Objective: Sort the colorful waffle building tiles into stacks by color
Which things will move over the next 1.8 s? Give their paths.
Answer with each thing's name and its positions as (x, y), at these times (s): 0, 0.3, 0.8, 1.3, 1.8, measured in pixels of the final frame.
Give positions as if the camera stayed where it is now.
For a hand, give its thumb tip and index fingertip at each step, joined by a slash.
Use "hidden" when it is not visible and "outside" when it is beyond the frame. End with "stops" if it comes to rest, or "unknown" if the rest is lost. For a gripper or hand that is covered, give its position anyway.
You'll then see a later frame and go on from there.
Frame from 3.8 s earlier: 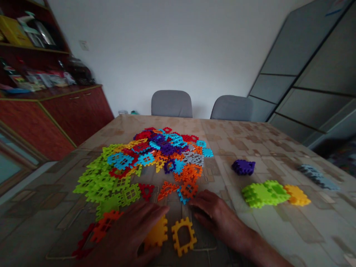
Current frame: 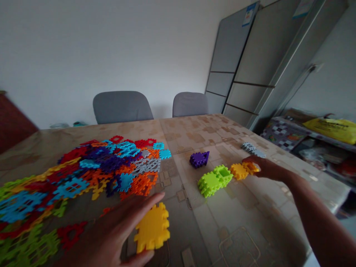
yellow solid square tile: (152, 226) (184, 182) (242, 157) (244, 168) (244, 167)
second yellow solid square tile: (154, 233) (185, 187) (243, 161) (244, 171) (244, 171)
left hand: (143, 234)/(162, 193) (179, 192)/(189, 160) (241, 166)/(239, 144) (246, 169)/(242, 161) (239, 162)/(239, 148)
right hand: (257, 172)/(242, 164) (258, 173)/(243, 161) (260, 167)/(251, 161) (258, 169)/(248, 161) (253, 167)/(245, 161)

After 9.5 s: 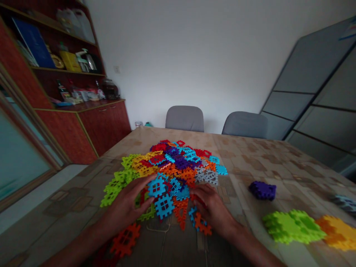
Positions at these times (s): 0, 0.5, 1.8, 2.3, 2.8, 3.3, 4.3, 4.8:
blue four-pane window tile: (157, 187) (162, 217) (169, 231) (164, 247) (168, 243) (174, 250) (173, 253) (173, 253)
second blue four-pane window tile: (164, 206) (167, 212) (178, 250) (182, 258) (186, 252) (177, 255) hidden hidden
orange four-pane window tile: (203, 222) (203, 222) (202, 222) (205, 215) (205, 215) (205, 215) (205, 223) (208, 224)
left hand: (151, 197)/(156, 177) (156, 230)/(173, 199) (154, 244)/(178, 219) outside/(178, 222) (157, 263)/(179, 223) (159, 225)/(170, 205) outside/(186, 233) outside/(183, 229)
right hand: (195, 200)/(188, 198) (203, 200)/(196, 198) (200, 216)/(191, 215) outside/(170, 236) outside/(172, 227) outside/(174, 235) (202, 232)/(190, 211) (204, 234)/(192, 212)

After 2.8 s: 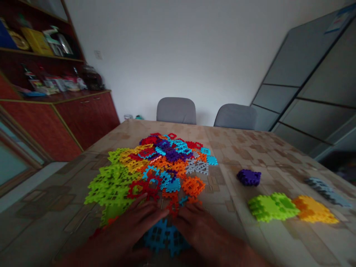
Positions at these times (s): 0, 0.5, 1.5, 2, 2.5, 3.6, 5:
blue four-pane window tile: (157, 234) (163, 239) stops
second blue four-pane window tile: (175, 240) (167, 244) hidden hidden hidden hidden hidden
blue arch-opening tile: hidden hidden (184, 208) (186, 209) (187, 212) (161, 237) (162, 224)
orange four-pane window tile: (194, 203) (194, 203) (194, 212) (197, 212) (198, 213) (202, 209) (202, 209)
left hand: (148, 252)/(169, 214) (148, 218)/(160, 197) outside/(176, 222) outside/(173, 219) outside/(172, 220) (144, 214)/(156, 203) (155, 236)/(160, 201)
right hand: (177, 257)/(161, 218) (172, 258)/(163, 226) (192, 219)/(180, 201) (194, 221)/(183, 202) (192, 223)/(185, 207) outside/(157, 228) (175, 216)/(172, 217)

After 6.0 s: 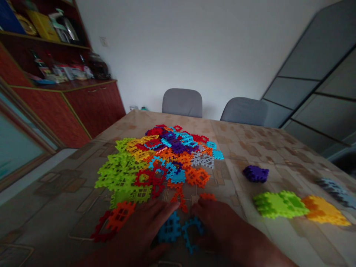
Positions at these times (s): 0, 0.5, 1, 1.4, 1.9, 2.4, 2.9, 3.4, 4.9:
blue four-pane window tile: (169, 227) (162, 223) stops
blue arch-opening tile: (194, 234) (181, 245) stops
third blue four-pane window tile: (170, 170) (170, 170) (166, 168) (181, 170) (186, 208) (193, 216) (204, 234) (205, 235) (198, 217)
left hand: (160, 243)/(178, 206) (152, 240)/(176, 207) (149, 237)/(173, 206) (150, 238)/(174, 208) (152, 235)/(174, 207) (153, 234)/(173, 208) (153, 235)/(173, 208) (150, 232)/(171, 205) (151, 239)/(172, 197)
right hand: (199, 243)/(191, 221) (198, 202)/(190, 194) (170, 174)/(171, 170) (189, 170)/(188, 171) (195, 222)/(184, 198) (196, 208)/(189, 205) (210, 218)/(210, 223) (212, 250)/(193, 227) (200, 227)/(193, 198)

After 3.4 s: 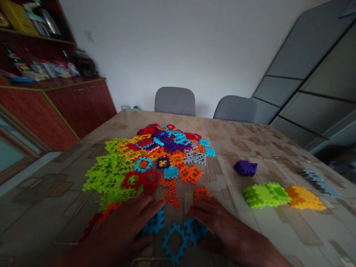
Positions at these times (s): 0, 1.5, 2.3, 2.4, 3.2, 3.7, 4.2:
third blue four-pane window tile: (196, 228) (190, 212) (192, 208) (189, 207) hidden hidden hidden
blue solid square tile: (171, 172) (171, 172) (171, 172) (171, 172) (171, 172) (178, 173) (189, 207)
left hand: (143, 231)/(163, 203) (144, 238)/(164, 195) (142, 220)/(156, 193) (138, 212)/(151, 189) (152, 244)/(165, 199) (145, 237)/(167, 200) (144, 233)/(166, 201)
right hand: (203, 243)/(185, 223) (193, 222)/(185, 194) (200, 219)/(187, 189) (197, 219)/(184, 185) (184, 180)/(171, 172) (184, 176)/(174, 168) (196, 205)/(186, 199)

